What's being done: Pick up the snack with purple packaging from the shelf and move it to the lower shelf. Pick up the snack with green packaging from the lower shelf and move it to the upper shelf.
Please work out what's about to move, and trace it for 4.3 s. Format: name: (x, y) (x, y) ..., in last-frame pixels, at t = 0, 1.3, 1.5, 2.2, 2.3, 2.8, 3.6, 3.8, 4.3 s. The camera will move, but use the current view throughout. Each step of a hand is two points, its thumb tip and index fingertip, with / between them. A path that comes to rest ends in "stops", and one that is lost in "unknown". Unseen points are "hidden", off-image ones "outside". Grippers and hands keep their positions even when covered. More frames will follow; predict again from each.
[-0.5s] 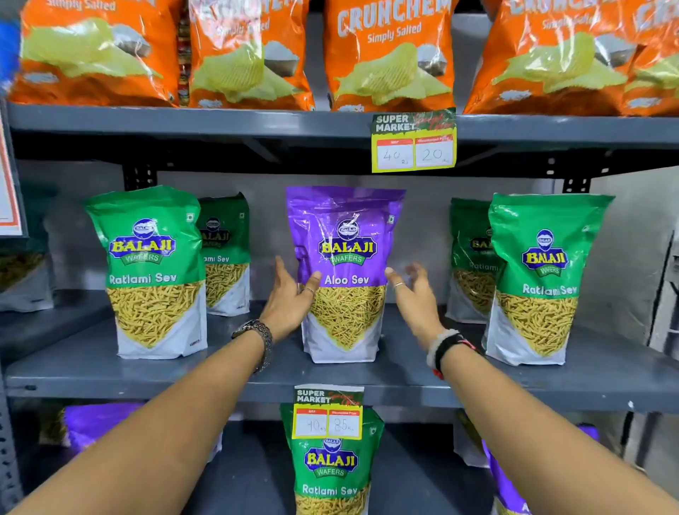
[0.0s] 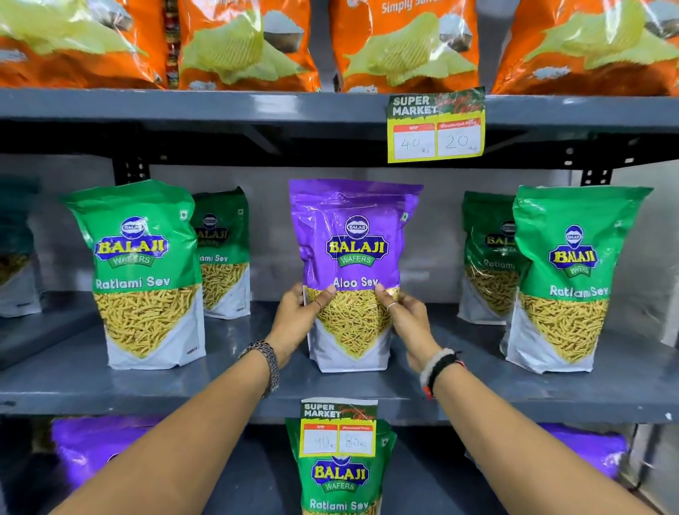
purple Balaji Aloo Sev pouch: (352, 275) (206, 496) (221, 500) (232, 485) stops
green Balaji Ratlami Sev pouch: (341, 484) (341, 484) (341, 484) (341, 484) (341, 484) (335, 480) outside outside (514, 301)
left hand: (334, 292)/(333, 287) outside outside/(189, 514) outside outside outside/(301, 499) outside outside (498, 355)/(474, 327)
right hand: (373, 288)/(369, 294) outside outside/(264, 512) outside outside outside/(371, 495) outside outside (558, 346)/(544, 343)

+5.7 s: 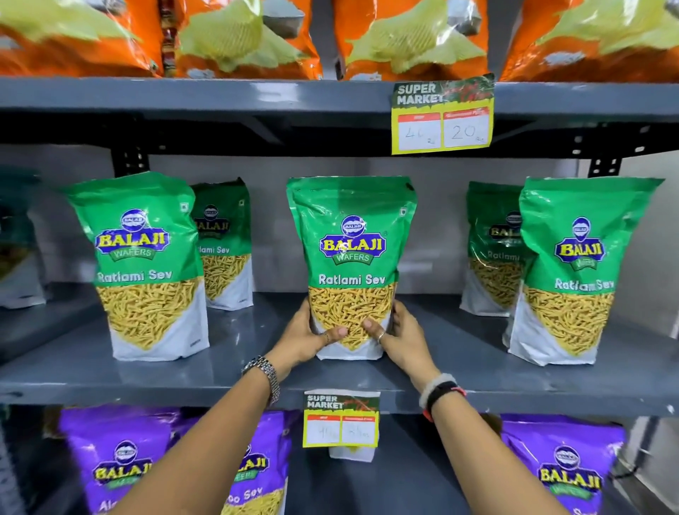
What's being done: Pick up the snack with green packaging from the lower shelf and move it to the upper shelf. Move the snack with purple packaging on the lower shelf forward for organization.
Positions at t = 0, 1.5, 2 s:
purple Balaji Aloo Sev pouch: (255, 467) (243, 473) (327, 478)
green Balaji Ratlami Sev pouch: (352, 268) (358, 298) (358, 298)
left hand: (353, 334)/(331, 298) outside/(212, 491) outside/(296, 499)
right hand: (359, 321)/(372, 301) outside/(273, 495) outside/(364, 500)

